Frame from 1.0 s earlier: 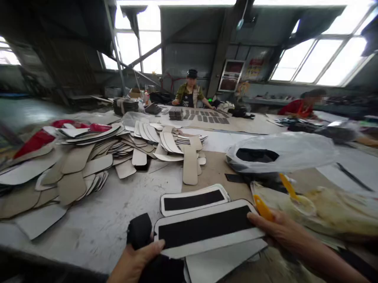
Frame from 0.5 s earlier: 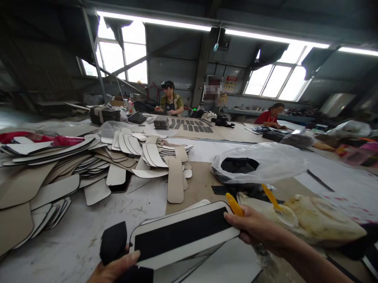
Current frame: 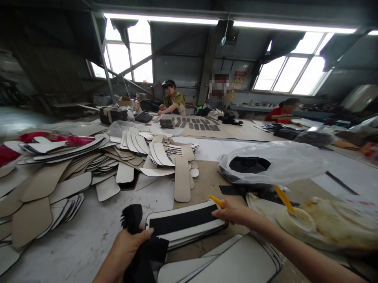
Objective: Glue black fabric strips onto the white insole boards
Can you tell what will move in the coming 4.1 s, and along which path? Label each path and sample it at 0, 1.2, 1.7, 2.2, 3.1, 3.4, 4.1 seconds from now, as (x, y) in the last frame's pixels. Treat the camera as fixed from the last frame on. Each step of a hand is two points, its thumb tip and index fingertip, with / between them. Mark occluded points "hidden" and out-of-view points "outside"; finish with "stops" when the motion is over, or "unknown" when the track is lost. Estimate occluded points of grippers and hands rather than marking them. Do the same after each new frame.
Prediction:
yellow-handled glue brush: hidden (291, 279) (316, 217) outside (277, 278) outside outside
bunch of black fabric strips: (139, 236) hidden hidden outside outside outside outside

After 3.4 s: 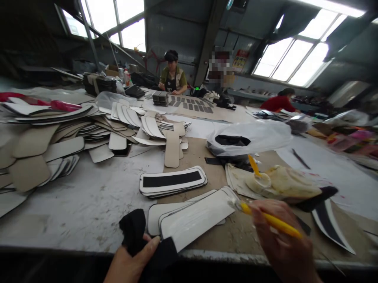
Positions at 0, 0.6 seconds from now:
yellow-handled glue brush: (265, 218) (189, 269)
bunch of black fabric strips: (137, 235) (119, 253)
left hand: (157, 236)/(149, 248) (154, 254)/(144, 252)
right hand: (255, 212)/(251, 208) outside

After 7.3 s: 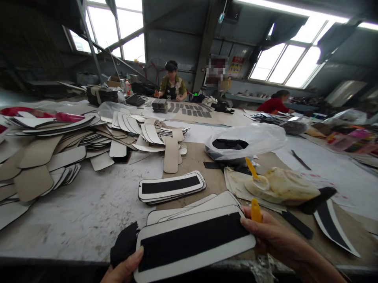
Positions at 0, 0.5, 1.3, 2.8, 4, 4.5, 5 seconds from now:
yellow-handled glue brush: (258, 224) (246, 207) (210, 170) (207, 216) (277, 218) (182, 258) (195, 250)
bunch of black fabric strips: hidden (127, 226) (130, 190) (152, 233) (144, 228) (132, 247) (128, 244)
white insole board: (194, 242) (190, 219) (175, 184) stops
black fabric strip: (194, 242) (190, 219) (175, 184) stops
black fabric strip: hidden hidden hidden hidden hidden (152, 279) (163, 254)
right hand: (241, 221)/(237, 222) (227, 204)/(230, 212) (203, 177)/(208, 179) (210, 198)/(202, 214) (262, 208)/(264, 213) (158, 275)/(169, 272) (180, 270)/(182, 266)

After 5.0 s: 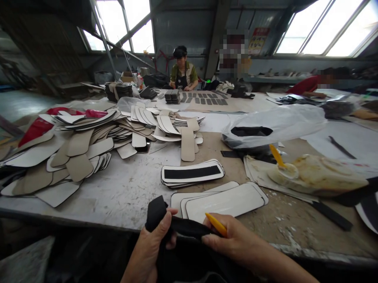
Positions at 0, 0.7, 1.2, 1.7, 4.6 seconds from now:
yellow-handled glue brush: (219, 227) (247, 213) (238, 200) (235, 198) (261, 181)
bunch of black fabric strips: (158, 218) (166, 224) (180, 204) (177, 202) (181, 202)
black fabric strip: (189, 228) (208, 230) (217, 209) (217, 207) (224, 203)
left hand: (172, 212)/(176, 212) (187, 232)/(184, 230) (196, 208)/(187, 216) (196, 208)/(183, 213) (196, 210)/(182, 217)
right hand: (206, 242)/(207, 239) (233, 222)/(243, 229) (237, 203)/(240, 205) (236, 200)/(238, 201) (253, 189)/(261, 187)

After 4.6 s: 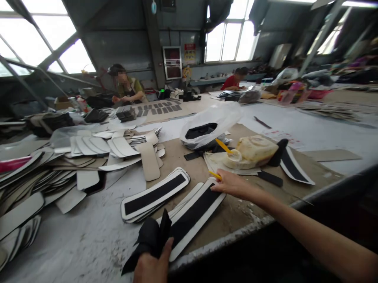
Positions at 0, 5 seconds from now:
yellow-handled glue brush: (217, 177) (194, 219)
bunch of black fabric strips: (151, 238) (133, 253)
white insole board: (194, 215) (159, 188)
black fabric strip: (194, 215) (159, 188)
left hand: (168, 239)/(158, 254) (150, 248)/(148, 269)
right hand: (212, 188)/(218, 182) (193, 204)/(193, 216)

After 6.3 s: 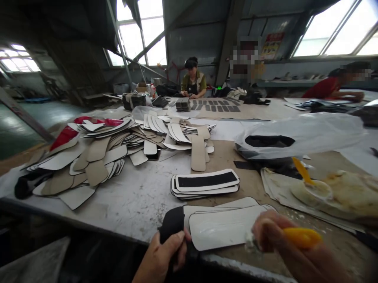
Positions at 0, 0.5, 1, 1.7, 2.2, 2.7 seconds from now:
yellow-handled glue brush: (286, 237) (209, 234) (260, 228) (280, 224) (273, 223) (269, 222)
bunch of black fabric strips: (172, 226) (178, 240) (158, 250) (182, 217) (182, 219) (176, 216)
black fabric strip: hidden (187, 225) (203, 232) (230, 225) (229, 223) (227, 223)
left hand: (183, 227)/(188, 238) (195, 256)/(200, 271) (174, 248)/outside (201, 223)/(193, 231) (200, 222)/(189, 222) (200, 221)/(186, 223)
right hand: (261, 228)/(264, 242) (182, 229)/(194, 248) (232, 201)/(238, 220) (266, 221)/(267, 216) (263, 221)/(270, 224) (262, 222)/(268, 224)

